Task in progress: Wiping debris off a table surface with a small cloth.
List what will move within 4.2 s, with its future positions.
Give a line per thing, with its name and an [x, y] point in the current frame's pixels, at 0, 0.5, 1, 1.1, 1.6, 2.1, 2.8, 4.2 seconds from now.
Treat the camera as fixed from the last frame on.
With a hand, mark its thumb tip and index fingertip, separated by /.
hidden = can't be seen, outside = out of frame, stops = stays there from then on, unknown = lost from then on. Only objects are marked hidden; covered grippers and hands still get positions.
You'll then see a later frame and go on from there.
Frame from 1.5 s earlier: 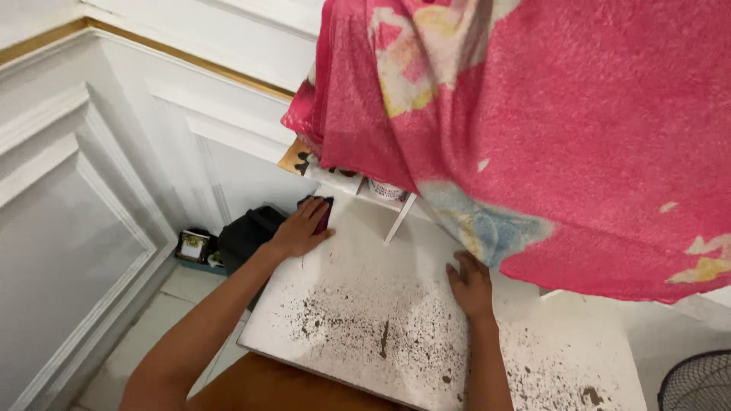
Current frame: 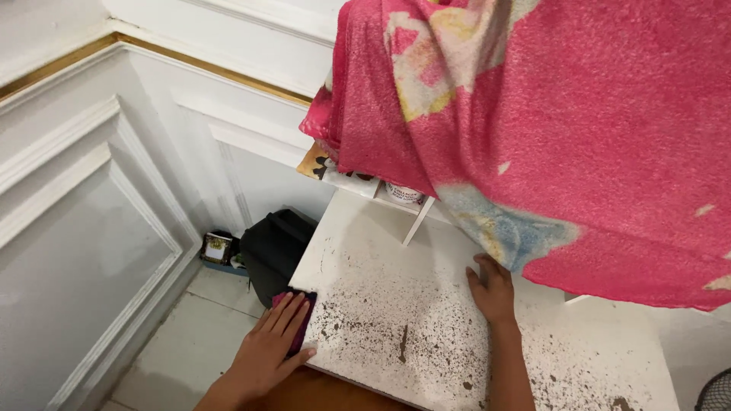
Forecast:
small magenta cloth with black edging: [292, 317] [288, 319] [320, 250] [325, 241] [340, 231] stops
left hand: [314, 348]/[304, 301] [317, 347]/[302, 301] [346, 276]/[333, 238] [351, 267]/[336, 230] [369, 259]/[353, 221] [368, 256]/[353, 220] stops

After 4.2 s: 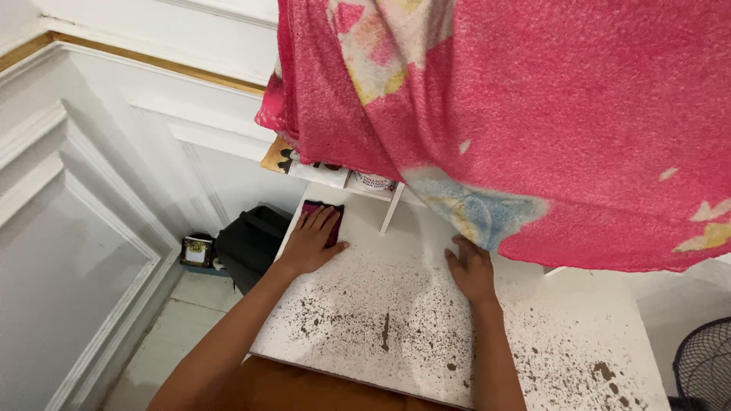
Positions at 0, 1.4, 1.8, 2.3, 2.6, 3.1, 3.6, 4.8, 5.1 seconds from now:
small magenta cloth with black edging: [321, 221] [320, 223] [321, 230] [314, 279] [308, 302] [335, 274] [350, 231] [340, 265] [329, 295]
left hand: [346, 246]/[333, 213] [346, 247]/[334, 215] [346, 254]/[334, 221] [341, 312]/[329, 269] [338, 337]/[326, 291] [359, 309]/[350, 265] [372, 258]/[364, 223] [364, 299]/[355, 255] [354, 332]/[346, 285]

